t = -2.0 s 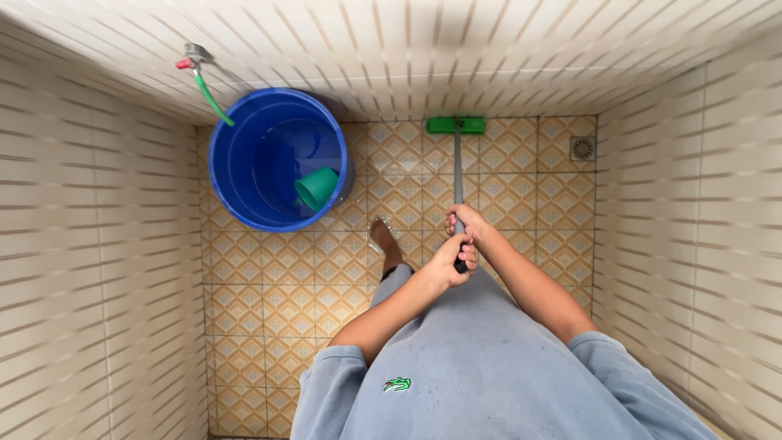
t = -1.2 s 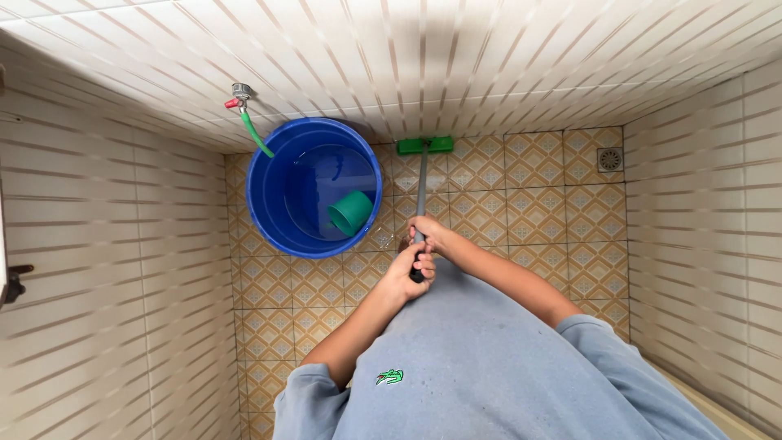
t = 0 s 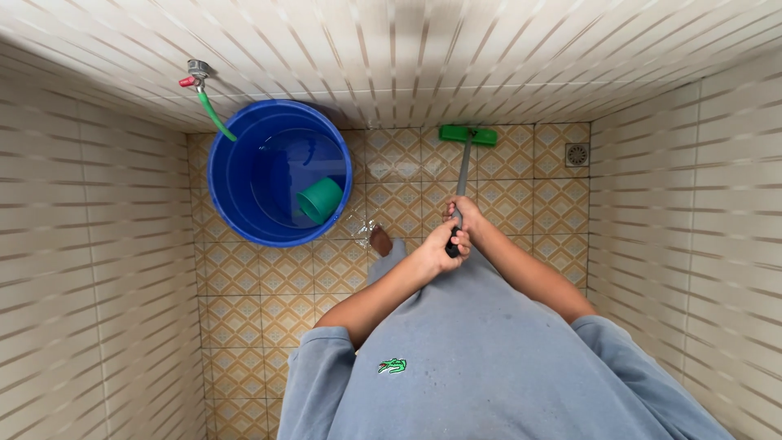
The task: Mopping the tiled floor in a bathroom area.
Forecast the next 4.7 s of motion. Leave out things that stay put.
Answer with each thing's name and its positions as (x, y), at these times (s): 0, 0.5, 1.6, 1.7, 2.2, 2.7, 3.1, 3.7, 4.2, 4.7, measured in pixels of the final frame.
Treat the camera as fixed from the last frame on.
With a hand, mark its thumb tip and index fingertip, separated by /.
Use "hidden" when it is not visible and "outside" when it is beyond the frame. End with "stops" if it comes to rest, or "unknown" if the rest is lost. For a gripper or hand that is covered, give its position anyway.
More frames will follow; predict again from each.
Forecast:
green floor mop with grey handle: (464, 171) (420, 171) (457, 168) (465, 169) (444, 171) (386, 173) (415, 172) (521, 173) (512, 169) (490, 167)
left hand: (457, 217)/(464, 228) (425, 222)/(433, 230) (457, 212)/(463, 221) (465, 212)/(472, 222) (439, 217)/(450, 226) (394, 215)/(405, 225) (419, 212)/(428, 225) (505, 214)/(515, 226) (508, 219)/(522, 228) (511, 216)/(525, 225)
right hand: (443, 199)/(453, 203) (408, 204)/(418, 207) (440, 194)/(449, 199) (448, 193)/(457, 198) (425, 199)/(435, 203) (375, 200)/(386, 203) (401, 195)/(409, 201) (492, 195)/(499, 197) (486, 198)/(495, 202) (475, 198)/(486, 200)

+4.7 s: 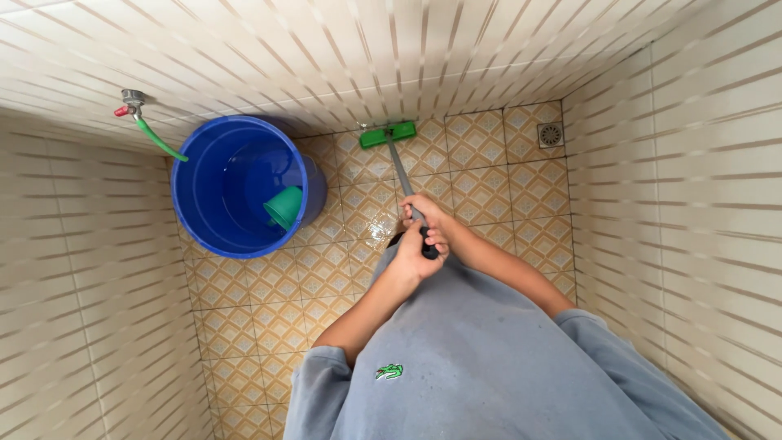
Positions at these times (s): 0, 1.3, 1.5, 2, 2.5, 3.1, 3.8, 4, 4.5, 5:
green floor mop with grey handle: (401, 171) (426, 172) (404, 172) (401, 170) (461, 193) (499, 233) (483, 276) (469, 281) (444, 254) (440, 232)
left hand: (422, 218)/(431, 227) (411, 217)/(418, 229) (398, 220)/(405, 229) (412, 216)/(421, 228) (477, 248)/(488, 260) (520, 295)/(536, 308) (508, 339)/(520, 356) (490, 346)/(503, 362) (463, 312)/(475, 326) (458, 287)/(470, 299)
right hand: (398, 202)/(408, 204) (407, 197)/(414, 202) (389, 200)/(397, 207) (396, 198)/(403, 198) (455, 225)/(463, 224) (496, 266)/(503, 266) (481, 319)/(490, 315) (465, 323)/(476, 323) (443, 287)/(451, 290) (440, 260)/(446, 259)

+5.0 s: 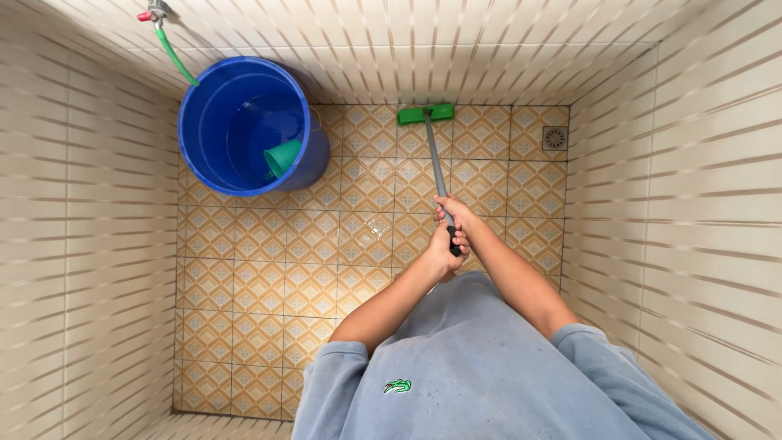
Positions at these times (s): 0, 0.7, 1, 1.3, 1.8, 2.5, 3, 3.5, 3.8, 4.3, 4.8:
green floor mop with grey handle: (436, 160) (431, 199) (423, 226) (419, 253) (408, 263) (415, 203) (421, 172) (418, 193) (405, 227) (372, 278) (353, 277)
left hand: (446, 216)/(456, 225) (438, 261)/(450, 274) (431, 288)/(440, 303) (423, 312)/(430, 329) (410, 324)/(415, 344) (419, 261)/(427, 277) (432, 230)/(440, 243) (428, 254)/(437, 267) (416, 288)/(425, 304) (380, 333)/(386, 353) (365, 331)/(368, 349)
right hand: (432, 195)/(439, 197) (427, 237)/(434, 238) (418, 262)/(424, 265) (411, 284)/(419, 293) (398, 297)/(408, 306) (409, 241)/(415, 241) (420, 213)/(425, 210) (414, 235)/(422, 238) (403, 269)/(410, 266) (369, 312)/(372, 316) (350, 318)/(362, 317)

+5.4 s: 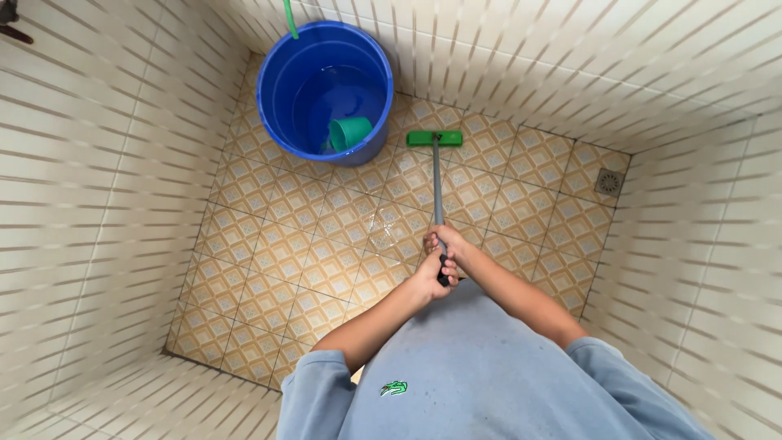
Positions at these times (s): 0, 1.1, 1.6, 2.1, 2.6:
green floor mop with grey handle: (437, 183) (429, 190) (422, 187) (422, 152) (416, 167)
left hand: (440, 243)/(449, 256) (432, 250)/(443, 262) (427, 246)/(436, 258) (423, 213)/(432, 224) (416, 228)/(422, 241)
right hand: (423, 232)/(433, 233) (417, 237)/(423, 237) (412, 234)/(419, 234) (412, 200)/(417, 200) (408, 210)/(414, 215)

